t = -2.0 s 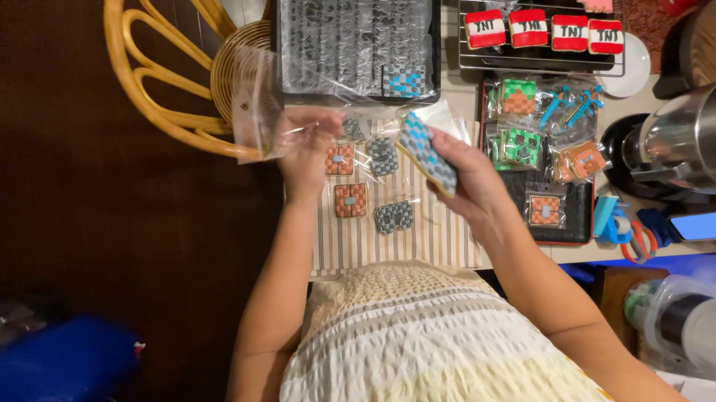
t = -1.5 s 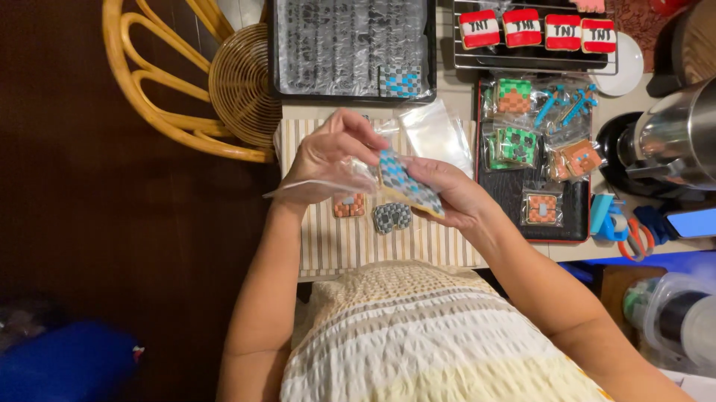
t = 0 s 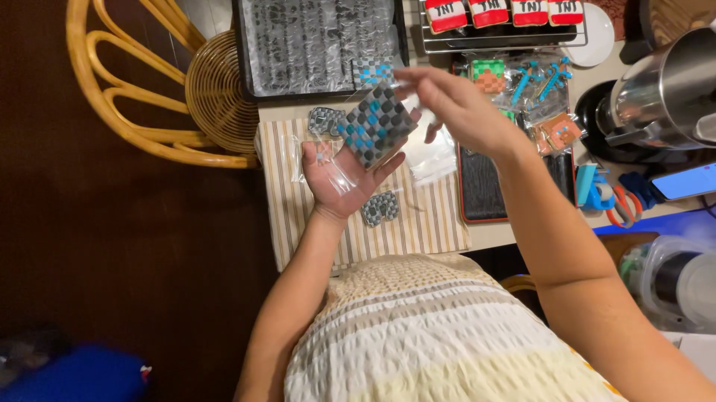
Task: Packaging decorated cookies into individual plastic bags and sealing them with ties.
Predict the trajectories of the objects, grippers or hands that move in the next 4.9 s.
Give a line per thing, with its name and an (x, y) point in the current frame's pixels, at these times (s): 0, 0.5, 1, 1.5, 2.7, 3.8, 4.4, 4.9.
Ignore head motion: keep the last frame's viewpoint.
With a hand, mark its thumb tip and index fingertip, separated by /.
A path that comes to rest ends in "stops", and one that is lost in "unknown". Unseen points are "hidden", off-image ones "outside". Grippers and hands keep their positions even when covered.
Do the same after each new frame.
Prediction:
gray and blue checkered cookie: (376, 125) (394, 143) (386, 186) (374, 179) (368, 183) stops
clear plastic bag: (367, 136) (391, 145) (388, 186) (378, 179) stops
clear plastic bag: hidden hidden hidden hidden (352, 134) (362, 144) (336, 145) (337, 142)
stack of clear plastic bags: (432, 153) (432, 153) (432, 153) (432, 153) (432, 153) (432, 153) (419, 120) (431, 130)
left hand: (301, 143)/(379, 116) (350, 151)/(385, 131) (375, 197)/(347, 171) (361, 189)/(349, 168) (325, 139)/(329, 133) (337, 146)/(339, 143) (314, 163)/(318, 157) (315, 161)/(317, 156)
right hand: (412, 99)/(396, 79) (424, 131)/(423, 116) (412, 173)/(405, 165) (399, 161)/(394, 153) (401, 74)/(401, 70) (477, 141)/(483, 132) (408, 127)/(437, 109) (423, 122)/(439, 112)

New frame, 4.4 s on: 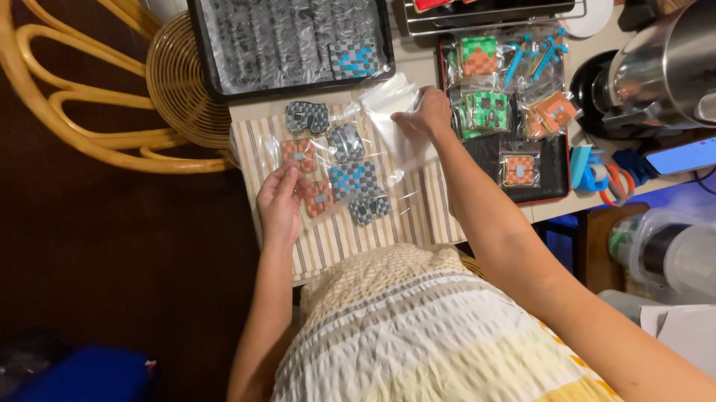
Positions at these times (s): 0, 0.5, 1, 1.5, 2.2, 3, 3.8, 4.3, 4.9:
gray and blue checkered cookie: (354, 59) (354, 59) (354, 59) (354, 59) (348, 66) (378, 101) (393, 191) (380, 230) (369, 145)
clear plastic bag: (313, 151) (314, 147) (301, 147) (292, 146) (278, 148) (255, 133) (263, 179) (312, 214) (363, 148)
stack of clear plastic bags: (401, 123) (414, 132) (412, 88) (406, 86) (415, 89) stops
left hand: (291, 172)/(294, 165) (292, 171)/(294, 164) (284, 170)/(287, 162) (279, 171)/(281, 164) (274, 171)/(276, 163) (268, 139)/(267, 135) (279, 171)/(278, 164) (332, 219)/(329, 205) (323, 158)/(349, 131)
right hand: (392, 119)/(422, 96) (408, 114)/(424, 99) (404, 72)/(447, 50) (399, 72)/(420, 48) (355, 70)/(357, 40) (392, 87)/(374, 81) (401, 181)/(379, 184) (377, 210)/(353, 209) (371, 146)/(393, 111)

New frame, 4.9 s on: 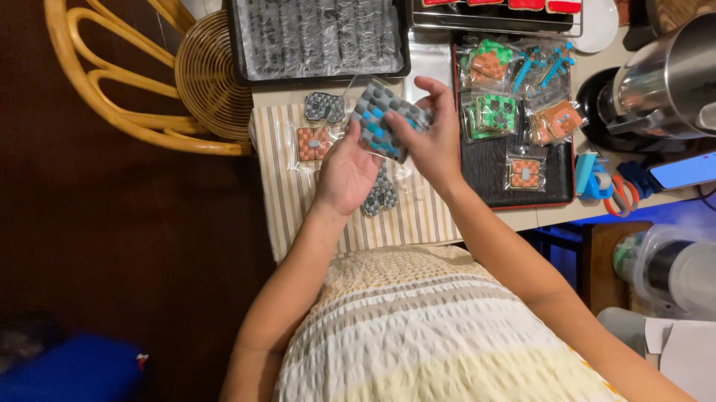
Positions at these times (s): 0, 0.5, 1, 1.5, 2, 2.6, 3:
gray and blue checkered cookie: (388, 119) (377, 133) (399, 179) (405, 172) (406, 169) (391, 186) (391, 181)
clear plastic bag: (384, 119) (383, 134) (401, 175) (408, 165) (410, 163) (401, 175) (401, 171)
left hand: (347, 123)/(371, 104) (369, 141)/(384, 128) (398, 179)/(392, 137) (385, 143)/(396, 135) (400, 142)/(405, 136) (408, 141)/(404, 143) (411, 132)/(405, 136)
right hand: (391, 118)/(414, 87) (398, 137)/(397, 138) (411, 172)/(404, 154) (432, 156)/(428, 131) (421, 143)/(424, 128) (415, 145)/(424, 144) (431, 126)/(422, 128)

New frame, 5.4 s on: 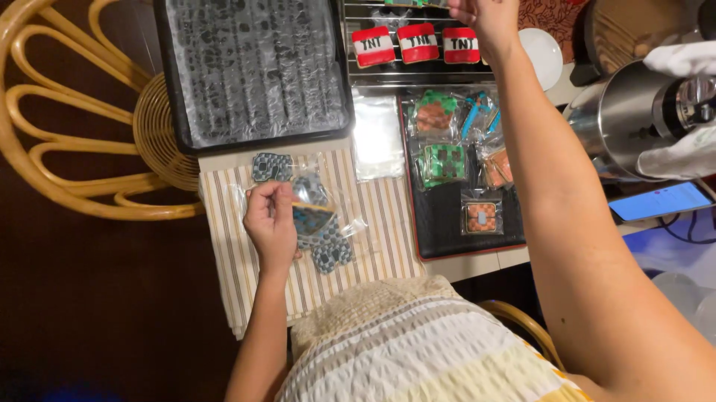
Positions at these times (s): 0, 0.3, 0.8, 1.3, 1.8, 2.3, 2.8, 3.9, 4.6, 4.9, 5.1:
gray and blue checkered cookie: (311, 217) (316, 183) (315, 154) (315, 170) (312, 164) (291, 177) (318, 220) (351, 197) stops
clear plastic bag: (311, 211) (317, 174) (316, 143) (315, 160) (312, 153) (285, 168) (315, 223) (350, 201) stops
left hand: (284, 188)/(285, 189) (288, 181)/(288, 183) (294, 174)/(293, 178) (296, 177)/(297, 178) (299, 177)/(299, 179) (297, 168)/(298, 168) (315, 173)/(317, 165) (340, 206)/(333, 205) (340, 196)/(333, 198) stops
right hand: outside outside (446, 4)/(449, 1) unknown

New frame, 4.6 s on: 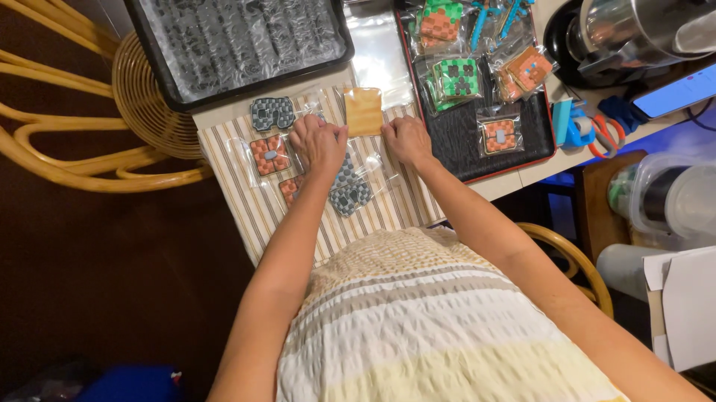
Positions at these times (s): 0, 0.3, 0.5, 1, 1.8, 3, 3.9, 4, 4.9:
gray and blue checkered cookie: (343, 169) (343, 169) (343, 169) (343, 169) (343, 169) (321, 174) (344, 165) (346, 169) (312, 192)
gray and blue checkered cookie: (362, 112) (363, 114) (361, 113) (366, 111) (475, 147) (456, 145) stops
clear plastic bag: (351, 169) (351, 169) (351, 169) (351, 169) (351, 169) (325, 173) (343, 158) (346, 160) (316, 183)
clear plastic bag: (362, 113) (363, 115) (361, 114) (366, 111) (475, 144) (455, 144) stops
left hand: (347, 130)/(340, 134) (345, 132)/(339, 135) (345, 132)/(339, 136) (350, 135)/(348, 120) (430, 175)/(417, 148) (265, 160)/(227, 152) (340, 144)/(346, 140) (340, 144)/(345, 138) (316, 155)/(320, 152)
right hand: (384, 126)/(391, 131) (383, 123)/(392, 132) (383, 123)/(393, 130) (386, 114)/(388, 120) (486, 134)/(496, 114) (330, 167)/(326, 160) (348, 147)/(351, 135) (346, 143)/(351, 133) (364, 146)/(372, 145)

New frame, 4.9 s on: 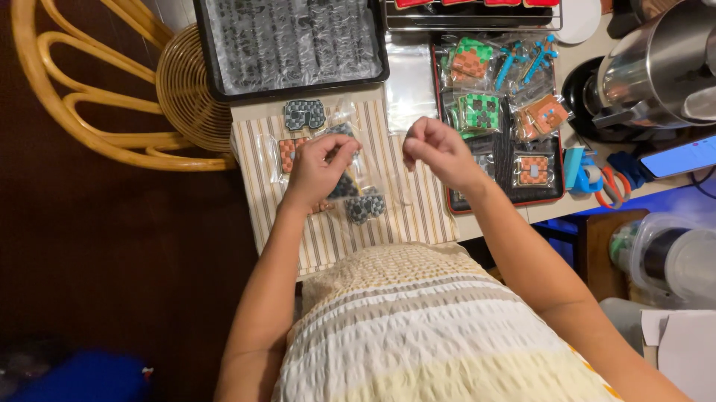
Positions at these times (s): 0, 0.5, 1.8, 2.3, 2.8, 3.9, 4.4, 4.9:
gray and blue checkered cookie: (341, 184) (353, 187) (339, 160) (334, 153) (340, 141) (347, 137) (384, 126) (394, 120)
clear plastic bag: (346, 176) (359, 175) (339, 156) (336, 147) (342, 137) (348, 133) (385, 121) (395, 125)
left hand: (358, 145)/(361, 144) (374, 150)/(371, 148) (330, 124)/(334, 126) (329, 116)/(330, 120) (333, 105)/(334, 110) (337, 103)/(339, 107) (370, 90)/(374, 89) (377, 147)/(376, 146)
right hand: (403, 144)/(410, 145) (380, 152)/(378, 148) outside outside outside outside (410, 123)/(408, 105) (418, 142)/(420, 140)

